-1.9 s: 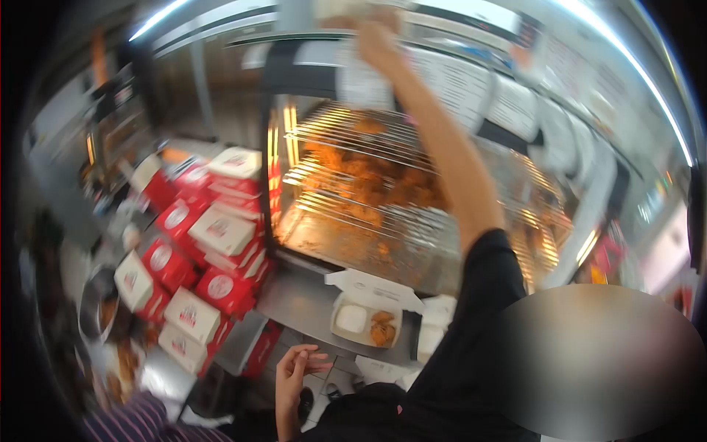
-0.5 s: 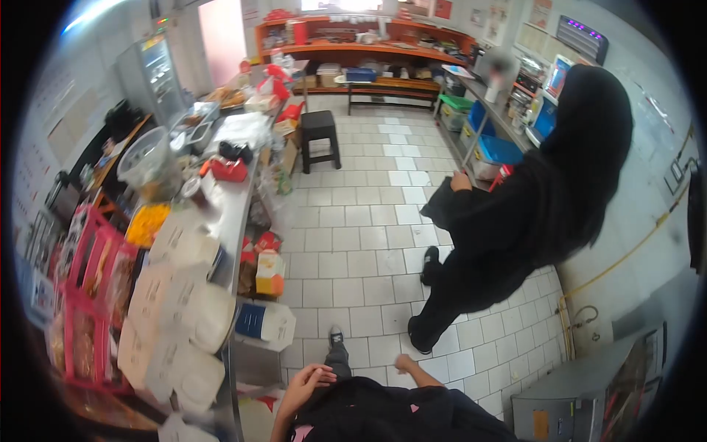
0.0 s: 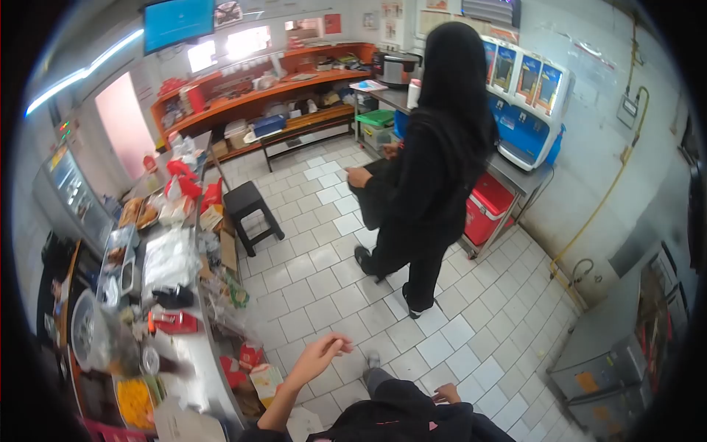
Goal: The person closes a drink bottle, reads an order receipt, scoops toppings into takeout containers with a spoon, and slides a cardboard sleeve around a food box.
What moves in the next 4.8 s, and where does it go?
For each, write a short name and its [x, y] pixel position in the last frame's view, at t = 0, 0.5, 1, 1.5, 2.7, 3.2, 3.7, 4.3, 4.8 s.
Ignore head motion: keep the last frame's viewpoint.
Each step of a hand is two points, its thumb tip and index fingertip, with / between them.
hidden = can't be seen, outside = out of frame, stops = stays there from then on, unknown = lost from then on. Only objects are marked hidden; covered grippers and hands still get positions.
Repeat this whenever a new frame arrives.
white bottle with pink bow pattern: [414, 95] [414, 95] [414, 95] [414, 95] [412, 96] [403, 84] stops
pink bottle lid: [415, 82] [415, 82] [415, 82] [415, 82] [413, 84] [402, 58] [403, 62] [407, 63] [396, 60]
left hand: [339, 340]/[347, 341] [312, 204]/[319, 210] [325, 148]/[329, 152] [366, 111]/[369, 115] [376, 98]/[379, 101] [401, 77]/[404, 74] [401, 78]/[402, 78] [403, 81]/[399, 76] [389, 67]/[382, 71]
right hand: [434, 392]/[434, 393] [408, 320]/[412, 320] [389, 239]/[391, 242] [414, 186]/[413, 189] [408, 98]/[417, 93] [404, 97]/[395, 91] [402, 97]/[398, 95] [405, 97]/[402, 94] [405, 93]/[404, 89]

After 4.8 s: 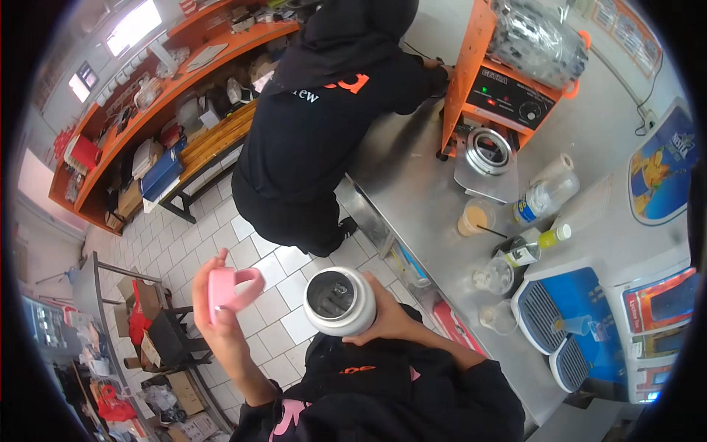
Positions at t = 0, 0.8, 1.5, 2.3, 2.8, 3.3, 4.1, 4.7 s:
white bottle with pink bow pattern: [341, 303] [253, 420] hidden hidden hidden hidden hidden hidden
pink bottle lid: [232, 292] [215, 316] [213, 320] [212, 326] [215, 325] [215, 327] stops
left hand: [225, 308]/[220, 261] [199, 308]/[217, 292] [198, 313]/[213, 298] [196, 314]/[212, 299] stops
right hand: [348, 341]/[346, 277] [331, 303]/[356, 258] [347, 276]/[391, 304] [381, 260]/[525, 321] [392, 239]/[583, 291] [398, 246]/[619, 314] [386, 265]/[607, 358] unknown

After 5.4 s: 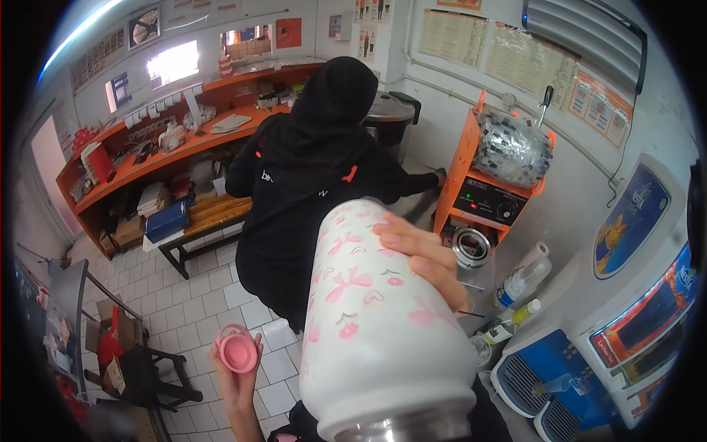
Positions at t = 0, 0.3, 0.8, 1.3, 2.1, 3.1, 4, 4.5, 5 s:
white bottle with pink bow pattern: [383, 320] [337, 331] [338, 375] [339, 382] [335, 384] [407, 297] hidden hidden hidden
pink bottle lid: [239, 351] [237, 335] [320, 350] [317, 373] [317, 363] [431, 272] hidden hidden hidden
left hand: [209, 342]/[234, 330] [215, 337]/[232, 307] [331, 363]/[338, 333] [311, 398]/[324, 389] [325, 391]/[327, 352] [276, 373]/[273, 355] unknown
right hand: [369, 295]/[401, 263] [334, 354]/[341, 293] [327, 398]/[331, 348] [333, 404]/[330, 357] [332, 407]/[331, 358] [401, 305]/[435, 286] [175, 383]/[181, 373] unknown

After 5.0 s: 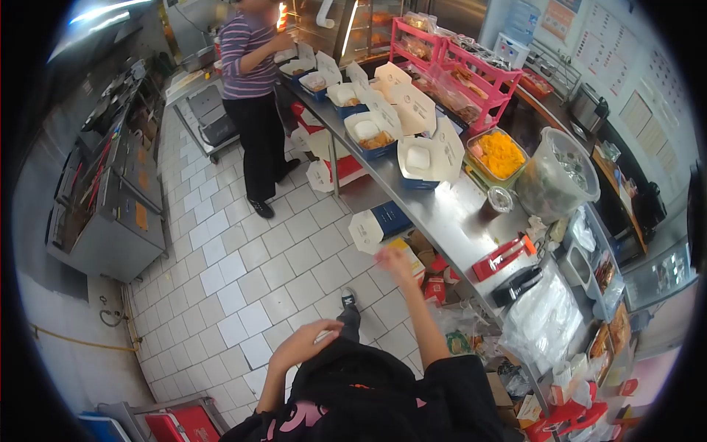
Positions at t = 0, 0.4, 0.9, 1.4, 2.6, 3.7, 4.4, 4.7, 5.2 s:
long order receipt: [326, 11] [326, 11] [326, 11] [326, 11] [326, 11] [325, 51] [380, 54] [389, 52] [399, 59]
open takeout box with rice: [424, 159] [424, 159] [427, 154] [426, 154] [432, 160] [436, 117] stops
left hand: [337, 332]/[341, 324] [384, 181]/[386, 183] [411, 176]/[404, 174] [419, 180]/[419, 190] [369, 29]/[374, 30] [350, 57]/[351, 57] [367, 11]/[375, 12] [374, 2]/[383, 2] [381, 4]/[389, 4]
right hand: [388, 251]/[383, 251] [440, 181]/[439, 188] [450, 173]/[446, 179] [444, 171]/[446, 179] [454, 170]/[454, 181] [363, 79]/[370, 73] [394, 116]/[396, 118] [404, 126]/[407, 129] [413, 146]/[416, 150]

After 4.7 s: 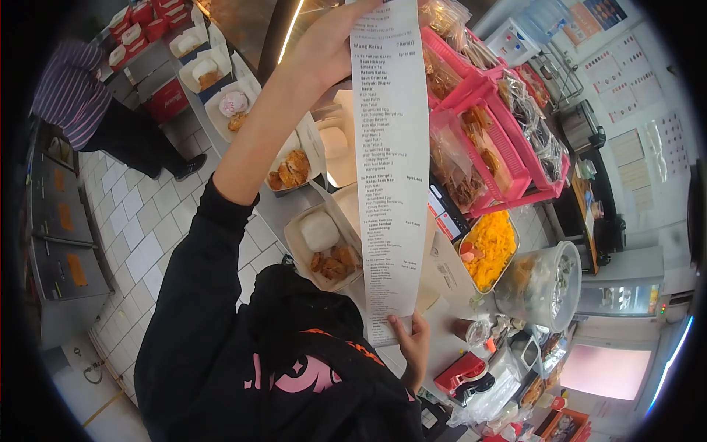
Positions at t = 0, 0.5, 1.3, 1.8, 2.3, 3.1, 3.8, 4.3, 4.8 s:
long order receipt: [392, 166] [412, 186] [414, 179] [435, 172] [412, 177] [338, 184] [242, 222] [164, 224] [154, 202]
small packet of green garnish: hidden hidden hidden hidden hidden hidden [552, 285] [595, 272] [312, 235]
small packet of green garnish: hidden hidden hidden hidden hidden hidden [551, 285] [594, 271] [317, 238]
left hand: outside [407, 2]/[433, 9] [417, 5]/[434, 17] [471, 35]/[492, 58] [435, 6]/[461, 24] [330, 131]/[341, 106] [214, 180]/[208, 146] [153, 204]/[165, 183] [149, 201]/[170, 193]
right hand: [392, 317]/[393, 308] [399, 334]/[400, 326] [396, 342]/[403, 337] [392, 341]/[403, 333] [401, 311]/[404, 302] [507, 283]/[511, 278] [547, 292]/[551, 284] [580, 280]/[585, 275] [317, 254]/[313, 247]

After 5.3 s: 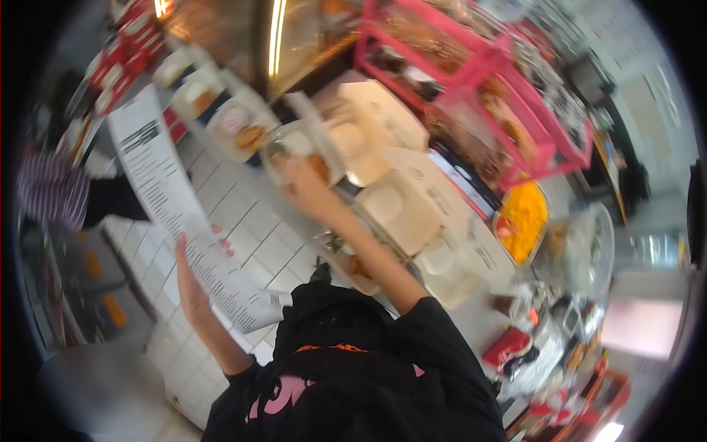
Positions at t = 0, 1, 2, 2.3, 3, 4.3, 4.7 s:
long order receipt: [182, 227] [209, 223] [205, 214] [204, 215] hidden [334, 184] [237, 205]
small packet of green garnish: [277, 149] [389, 180] stops
pink serving spoon: [504, 227] [537, 210] [506, 229] [505, 222] hidden [490, 214] [496, 226]
left hand: [184, 232]/[207, 222] [216, 223]/[227, 203] [213, 217]/[218, 202] [210, 214]/[217, 199] [533, 255]/[529, 245] [351, 200]/[360, 180] [254, 213]/[257, 196]
right hand: [285, 188]/[282, 162] [535, 227]/[536, 226] [515, 240]/[513, 237] [512, 232]/[513, 232] [486, 217]/[489, 216] [489, 223]/[488, 226] [506, 226]/[505, 239]

